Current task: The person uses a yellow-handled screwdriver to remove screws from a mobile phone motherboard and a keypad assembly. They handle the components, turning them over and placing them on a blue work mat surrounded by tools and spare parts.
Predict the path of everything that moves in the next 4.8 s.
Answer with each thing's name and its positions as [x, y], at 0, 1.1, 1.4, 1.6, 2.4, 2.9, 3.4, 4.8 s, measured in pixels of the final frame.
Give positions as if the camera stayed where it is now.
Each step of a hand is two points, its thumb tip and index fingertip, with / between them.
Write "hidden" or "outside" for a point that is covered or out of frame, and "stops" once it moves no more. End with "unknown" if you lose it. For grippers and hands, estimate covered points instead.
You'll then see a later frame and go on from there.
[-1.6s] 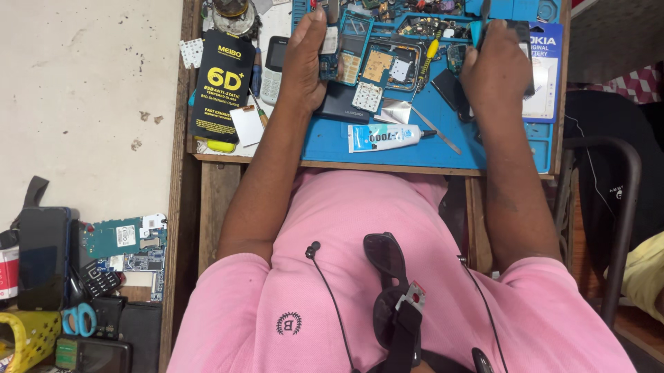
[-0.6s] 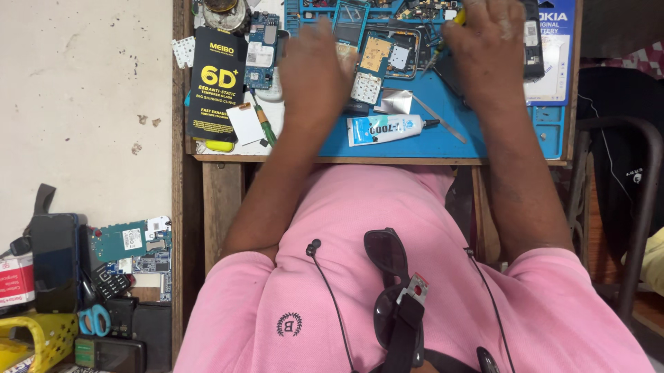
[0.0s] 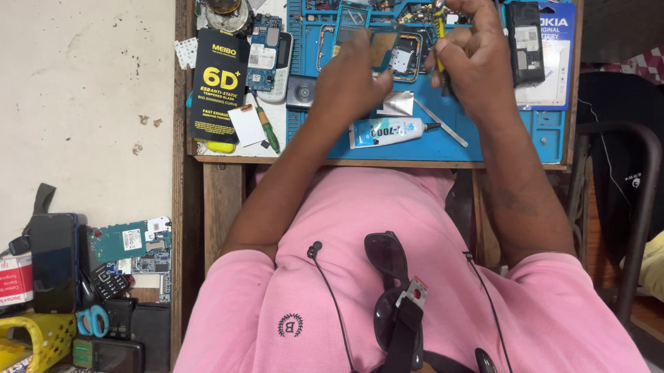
yellow-handled screwdriver: [440, 37] [426, 61] [416, 65] [393, 80] [383, 91] [384, 89] [387, 88] [394, 81]
green phone motherboard: [379, 54] [349, 31] [341, 31] [342, 30] [345, 33] [344, 35] [343, 33] [352, 36]
left hand: [386, 73]/[368, 35] [343, 34]/[355, 8] [315, 20]/[351, 15] [318, 21]/[358, 21] [318, 18]/[353, 17] [317, 19]/[354, 21] [317, 18]/[353, 21] [344, 22]/[362, 26]
right hand: [445, 41]/[448, 11] [405, 58]/[405, 49] [387, 59]/[381, 47] [366, 77]/[362, 61] [363, 83]/[360, 67] [364, 81]/[361, 67] [366, 80]/[363, 68] [373, 69]/[375, 55]

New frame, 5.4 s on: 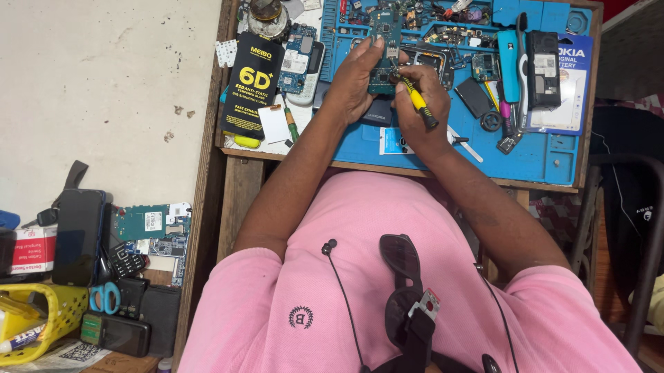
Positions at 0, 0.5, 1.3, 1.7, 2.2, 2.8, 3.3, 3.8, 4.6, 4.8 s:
yellow-handled screwdriver: [416, 98] [417, 97] [419, 95] [422, 93] [420, 95] [416, 98] [407, 101] stops
left hand: [378, 37]/[397, 38] [377, 37]/[393, 44] [393, 61]/[398, 43] [393, 65]/[399, 42] [394, 66]/[405, 46] [364, 34]/[399, 43] [371, 37]/[404, 39] [372, 36]/[404, 38] [368, 33]/[400, 33] [367, 31]/[400, 32]

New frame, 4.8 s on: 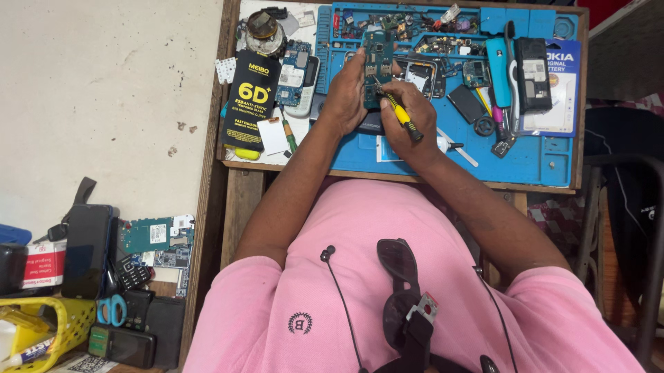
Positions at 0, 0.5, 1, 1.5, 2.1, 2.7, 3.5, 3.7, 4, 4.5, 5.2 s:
yellow-handled screwdriver: [398, 112] [401, 110] [404, 110] [405, 106] [404, 108] [410, 101] [425, 93] [425, 94] [424, 96] [421, 97] [422, 103]
green phone motherboard: [378, 68] [379, 68] [378, 67] [380, 69] [381, 70] [382, 74] [383, 80] stops
left hand: [359, 48]/[390, 47] [359, 45]/[392, 44] [359, 44]/[392, 44] [362, 46]/[393, 47] [364, 45]/[396, 48] [374, 49]/[402, 55] [383, 56]/[402, 57] [383, 60]/[403, 59] [385, 62]/[401, 59] [388, 63]/[402, 59] [380, 58]/[395, 61]
right hand: [385, 103]/[385, 88] [387, 102]/[389, 88] [390, 102]/[391, 86] [392, 98]/[395, 83] [390, 99]/[392, 84] [397, 91]/[399, 77] [409, 81]/[408, 71] [410, 82]/[409, 72] [410, 82]/[410, 74] [407, 84]/[408, 72] [405, 91]/[405, 85]

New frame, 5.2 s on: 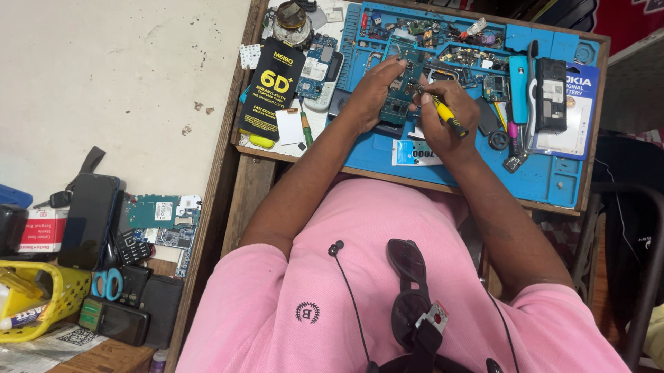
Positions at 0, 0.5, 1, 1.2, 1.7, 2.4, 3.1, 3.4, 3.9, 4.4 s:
yellow-handled screwdriver: [442, 110] [440, 114] [441, 113] [444, 111] [456, 101] [445, 102] [442, 99] [451, 83] [452, 70] [453, 70]
green phone motherboard: [402, 88] [398, 81] [400, 81] [400, 81] [405, 91] [403, 92] [392, 103] [391, 104] [382, 102] [387, 106]
left hand: [403, 61]/[417, 65] [397, 55]/[412, 63] [399, 54]/[413, 60] [400, 56]/[413, 60] [407, 66]/[416, 62] [408, 67]/[415, 46] [408, 66]/[407, 59] [405, 66]/[403, 60] [399, 65]/[397, 62] [404, 67]/[402, 65]
right hand: [427, 96]/[426, 90] [423, 99]/[422, 94] [425, 97]/[424, 94] [430, 93]/[430, 89] [439, 88]/[444, 77] [432, 91]/[435, 79] [427, 88]/[428, 78] [433, 78]/[431, 72] [435, 65]/[425, 65] [437, 63]/[427, 66]

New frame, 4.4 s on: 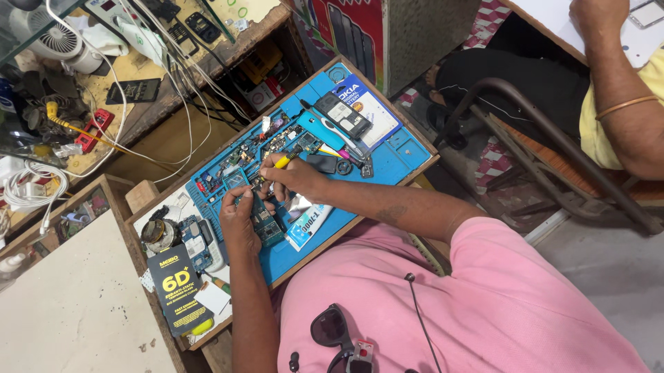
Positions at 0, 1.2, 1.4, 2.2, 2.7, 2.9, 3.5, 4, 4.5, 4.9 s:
yellow-handled screwdriver: [280, 164] [280, 155] [273, 162] [263, 167] [262, 167] [263, 165] [263, 164] [274, 166] [272, 162] [261, 160]
green phone motherboard: [264, 220] [258, 219] [256, 226] [252, 225] [251, 228] [252, 227] [255, 220] [260, 222] [261, 221] [253, 222]
left hand: [248, 190]/[248, 189] [246, 191]/[249, 188] [241, 197]/[243, 195] [237, 195]/[238, 194] [236, 197]/[237, 195] [238, 196]/[239, 195] [240, 192]/[240, 190] [249, 194]/[250, 192] [246, 196]/[248, 193] [238, 192]/[239, 189]
right hand: [264, 172]/[264, 175] [266, 162]/[264, 169] [257, 170]/[257, 176] [251, 183]/[248, 181] [248, 183]/[248, 186] [247, 181]/[250, 187] [250, 181]/[245, 177] [260, 184]/[255, 181] [258, 181]/[259, 186] [248, 180]/[246, 181]

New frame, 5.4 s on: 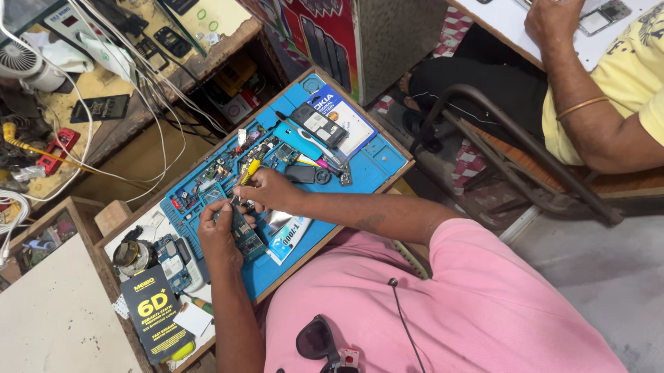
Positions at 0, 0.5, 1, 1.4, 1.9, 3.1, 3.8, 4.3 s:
yellow-handled screwdriver: [250, 171] [246, 167] [251, 171] [253, 170] [254, 168] [271, 165] stops
green phone motherboard: [244, 234] [239, 229] [243, 230] [248, 229] [245, 225] [254, 216] stops
left hand: [227, 205]/[228, 202] [223, 203]/[224, 200] [227, 204]/[224, 200] [232, 204]/[229, 200] [228, 206]/[222, 198] [240, 204]/[238, 190] [239, 205]/[238, 187] [243, 204]/[240, 184]
right hand: [237, 192]/[238, 195] [233, 188]/[232, 189] [238, 190]/[234, 191] [239, 190]/[237, 190] [241, 187]/[238, 187] [255, 184]/[251, 178] stops

